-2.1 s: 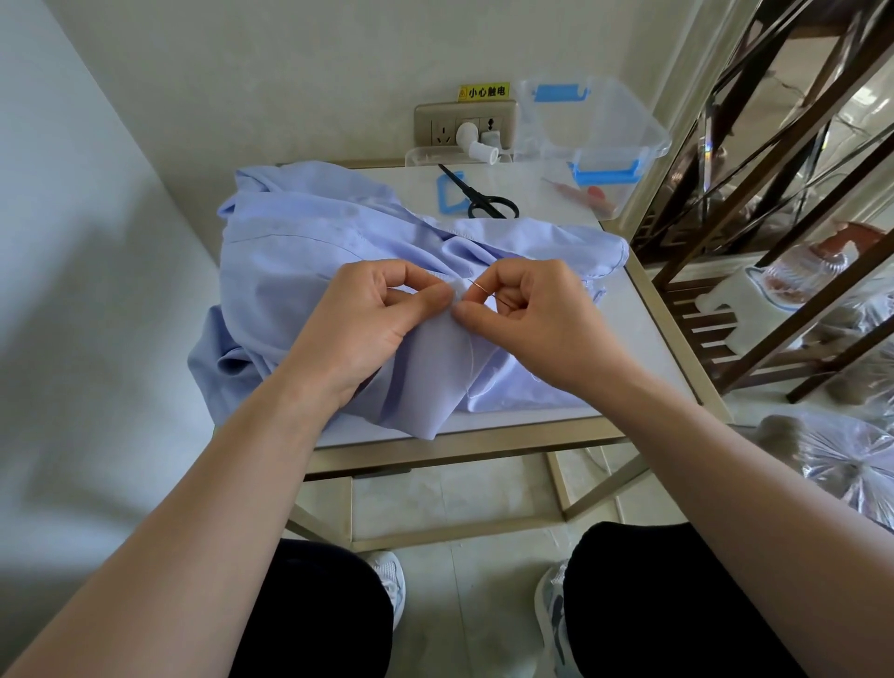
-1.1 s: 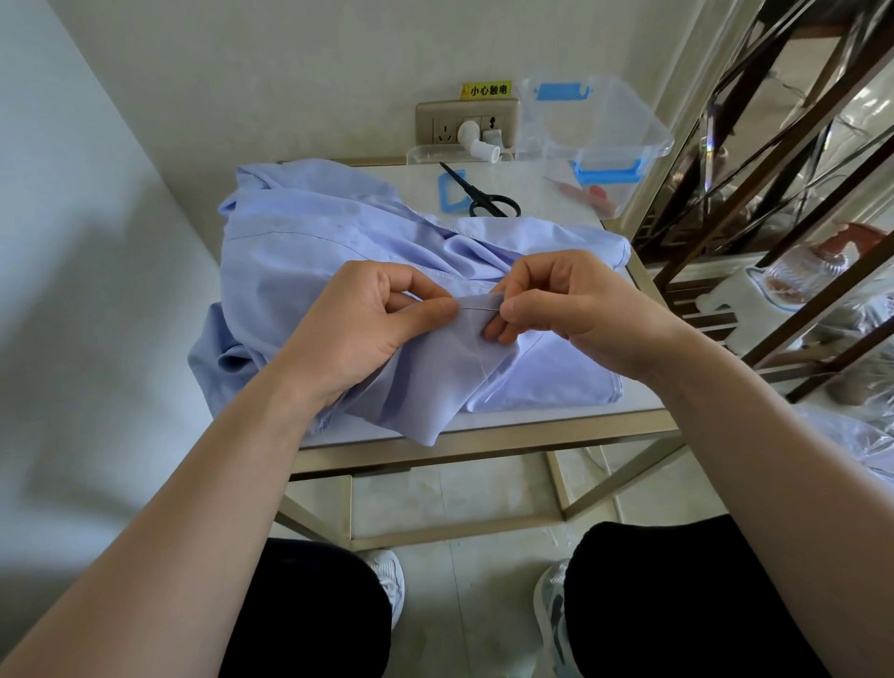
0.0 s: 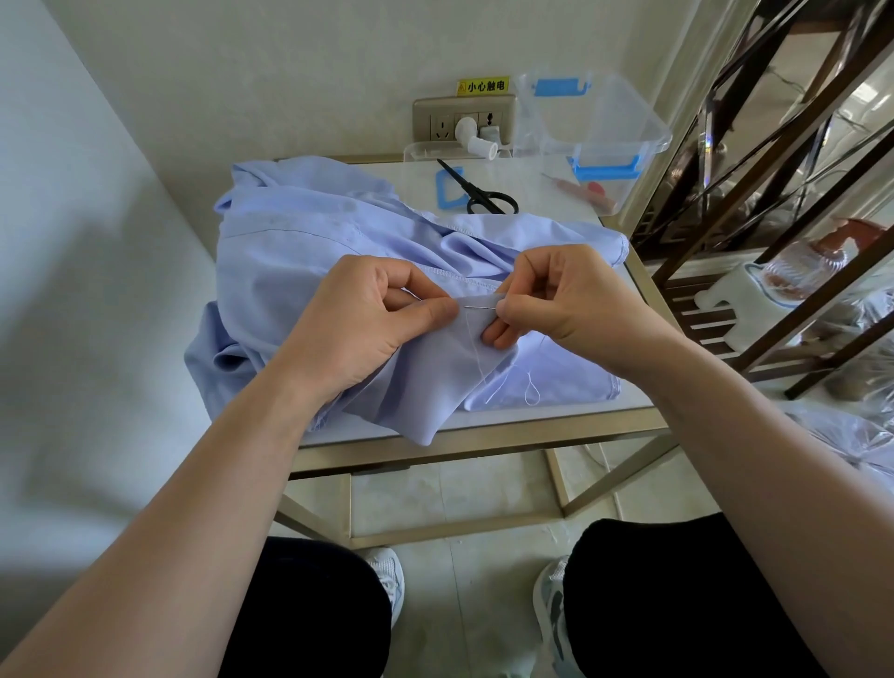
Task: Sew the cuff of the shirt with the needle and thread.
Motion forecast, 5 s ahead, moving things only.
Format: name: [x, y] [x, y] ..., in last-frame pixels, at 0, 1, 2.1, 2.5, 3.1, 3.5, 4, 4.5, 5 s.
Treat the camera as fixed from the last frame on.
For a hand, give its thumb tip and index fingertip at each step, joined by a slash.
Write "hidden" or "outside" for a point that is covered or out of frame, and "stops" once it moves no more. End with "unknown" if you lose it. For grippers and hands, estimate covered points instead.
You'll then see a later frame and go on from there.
sewing needle with white thread: [479, 308] [482, 293] [462, 291] [449, 299] [468, 293] [452, 313] [476, 319] [467, 296] [473, 270]
left hand: [452, 302]/[447, 315] [454, 299]/[467, 302] [458, 294]/[468, 297] [458, 290]/[459, 313] [442, 273]/[445, 285] [443, 281]/[449, 288] [441, 279]/[445, 288] [444, 285]/[448, 290] [453, 294]/[461, 297]
right hand: [507, 314]/[514, 313] [502, 298]/[500, 296] [477, 297]/[486, 279] [454, 290]/[454, 296] [468, 301]/[484, 307] [451, 322]/[467, 328] [471, 336]/[490, 338] [468, 300]/[478, 308] [482, 285]/[486, 296]

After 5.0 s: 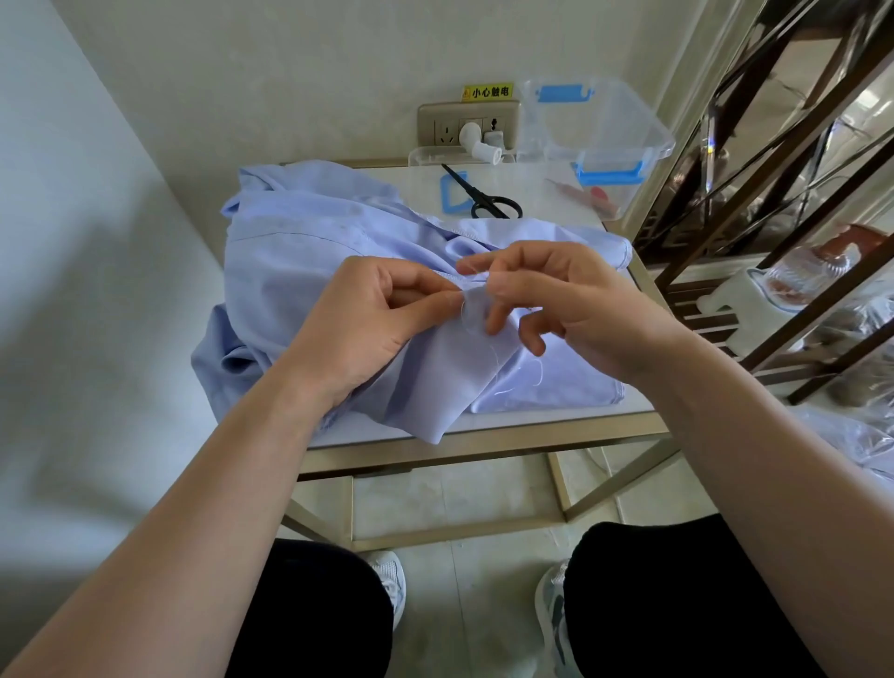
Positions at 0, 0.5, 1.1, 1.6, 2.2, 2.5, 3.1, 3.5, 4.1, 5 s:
sewing needle with white thread: [479, 274] [491, 292] [492, 286] [496, 296] [499, 309] [497, 310] [497, 312] [497, 309] [500, 313] [494, 320]
left hand: [458, 298]/[466, 301] [383, 341]/[420, 313] [475, 345]/[445, 319] [443, 300]/[427, 308] [430, 304]/[451, 304] [448, 299]/[472, 305] [464, 303]/[461, 303] [467, 302]/[464, 299] [480, 309]/[474, 307] [477, 318]/[471, 319]
right hand: [488, 289]/[492, 300] [510, 307]/[502, 316] [510, 299]/[500, 307] [519, 310]/[515, 313] [524, 319]/[528, 317] [523, 322]/[527, 322] [520, 322]/[528, 320] [522, 322]/[526, 318] [526, 326]/[534, 322] [518, 331]/[531, 330]

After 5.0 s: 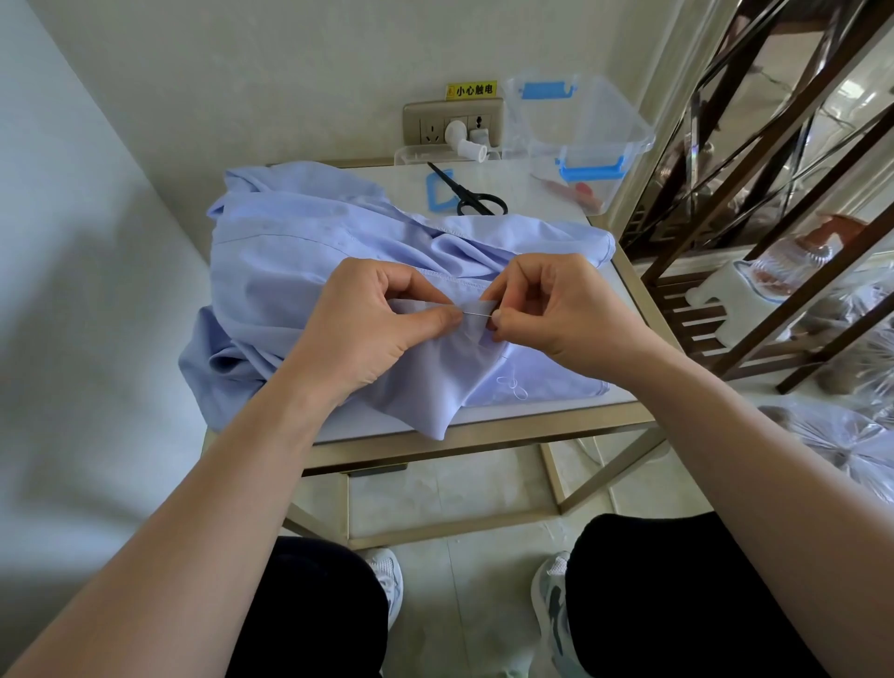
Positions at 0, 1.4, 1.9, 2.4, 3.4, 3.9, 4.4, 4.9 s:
sewing needle with white thread: [478, 315] [471, 304] [463, 295] [447, 286] [489, 364] [480, 293] [469, 308] [474, 372]
left hand: [460, 313]/[454, 314] [456, 312]/[469, 311] [457, 301]/[463, 304] [457, 296]/[467, 299] [439, 277]/[449, 285] [444, 277]/[450, 290] [439, 273]/[445, 294] [436, 273]/[443, 291]
right hand: [502, 325]/[513, 323] [487, 306]/[486, 313] [485, 299]/[479, 305] [480, 298]/[480, 296] [495, 370]/[494, 378] [446, 312]/[476, 314] [453, 312]/[473, 318] [465, 396]/[486, 391]

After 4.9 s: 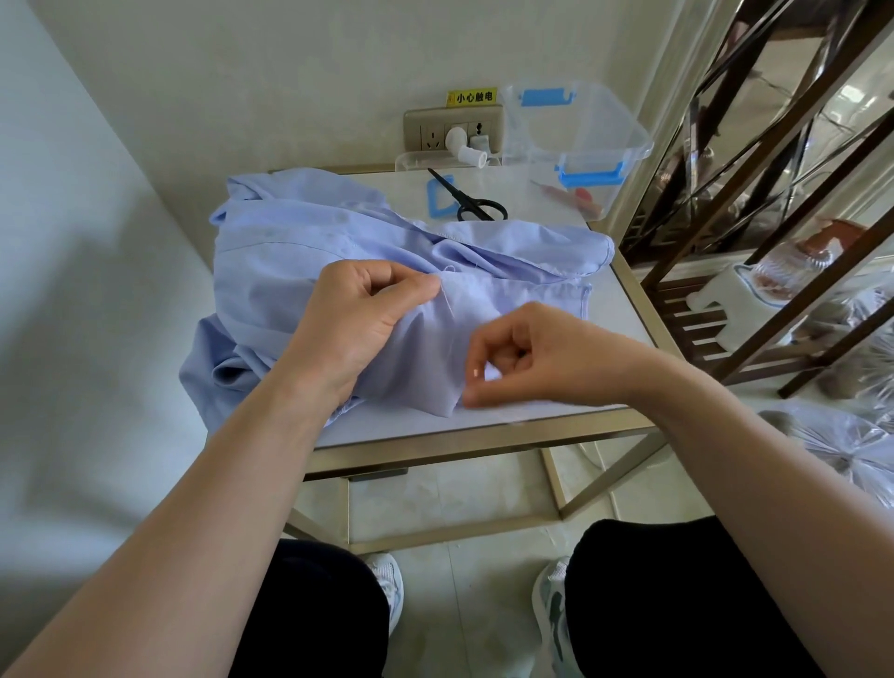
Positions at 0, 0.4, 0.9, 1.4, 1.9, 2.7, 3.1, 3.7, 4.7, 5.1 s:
sewing needle with white thread: [474, 377] [470, 306] [490, 281] [482, 284] [477, 291] [489, 286] [495, 298] [492, 306] stops
left hand: [436, 279]/[442, 297] [453, 285]/[458, 306] [450, 291]/[456, 301] [459, 305]/[465, 315] [399, 335]/[436, 321] [433, 310]/[422, 306] [434, 304]/[444, 286] [423, 287]/[434, 312] [468, 301]/[469, 302] [468, 297]/[467, 304]
right hand: [465, 401]/[485, 397] [450, 308]/[469, 315] [493, 292]/[483, 285] [491, 288]/[501, 303] [499, 303]/[498, 311] [510, 296]/[509, 304] [520, 307]/[525, 307] [519, 317]/[524, 315] [523, 321]/[534, 319] [523, 320]/[537, 318]

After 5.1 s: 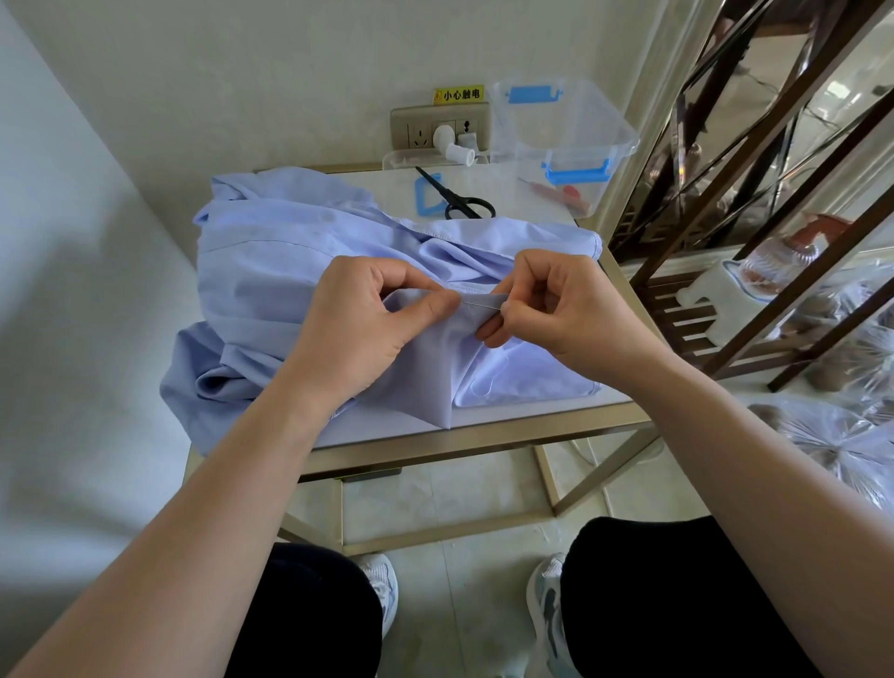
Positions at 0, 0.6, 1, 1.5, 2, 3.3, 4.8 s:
sewing needle with white thread: [482, 305] [490, 307] [486, 319] [504, 321] [507, 323] [481, 313] [480, 317]
left hand: [453, 295]/[452, 302] [448, 303]/[455, 309] [452, 310]/[459, 321] [439, 343]/[432, 332] [375, 337]/[423, 327] [397, 320]/[398, 312] [451, 307]/[449, 305]
right hand: [509, 318]/[522, 316] [513, 316]/[523, 314] [512, 330]/[519, 329] [529, 329]/[538, 329] [520, 327]/[535, 328] [499, 318]/[521, 322] [506, 331]/[520, 330]

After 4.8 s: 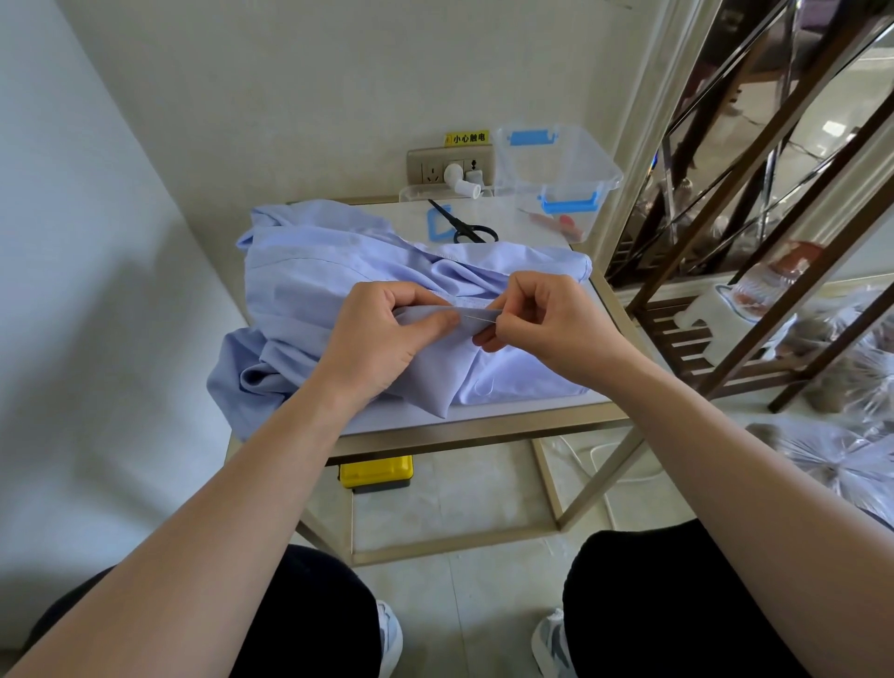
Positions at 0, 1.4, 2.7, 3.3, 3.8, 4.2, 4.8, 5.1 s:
sewing needle with white thread: [482, 319] [477, 311] [464, 317] [464, 301] [471, 309] [469, 304] [463, 298] [460, 332]
left hand: [457, 310]/[456, 309] [452, 310]/[459, 315] [467, 319]/[477, 315] [470, 309]/[477, 312] [475, 314]/[471, 326] [442, 302]/[448, 311] [444, 294]/[448, 306] [443, 294]/[447, 307]
right hand: [504, 331]/[515, 329] [496, 307]/[502, 317] [486, 317]/[485, 324] [491, 310]/[488, 310] [478, 315]/[477, 304] [472, 309]/[485, 311] [474, 318]/[477, 325] [446, 339]/[476, 340]

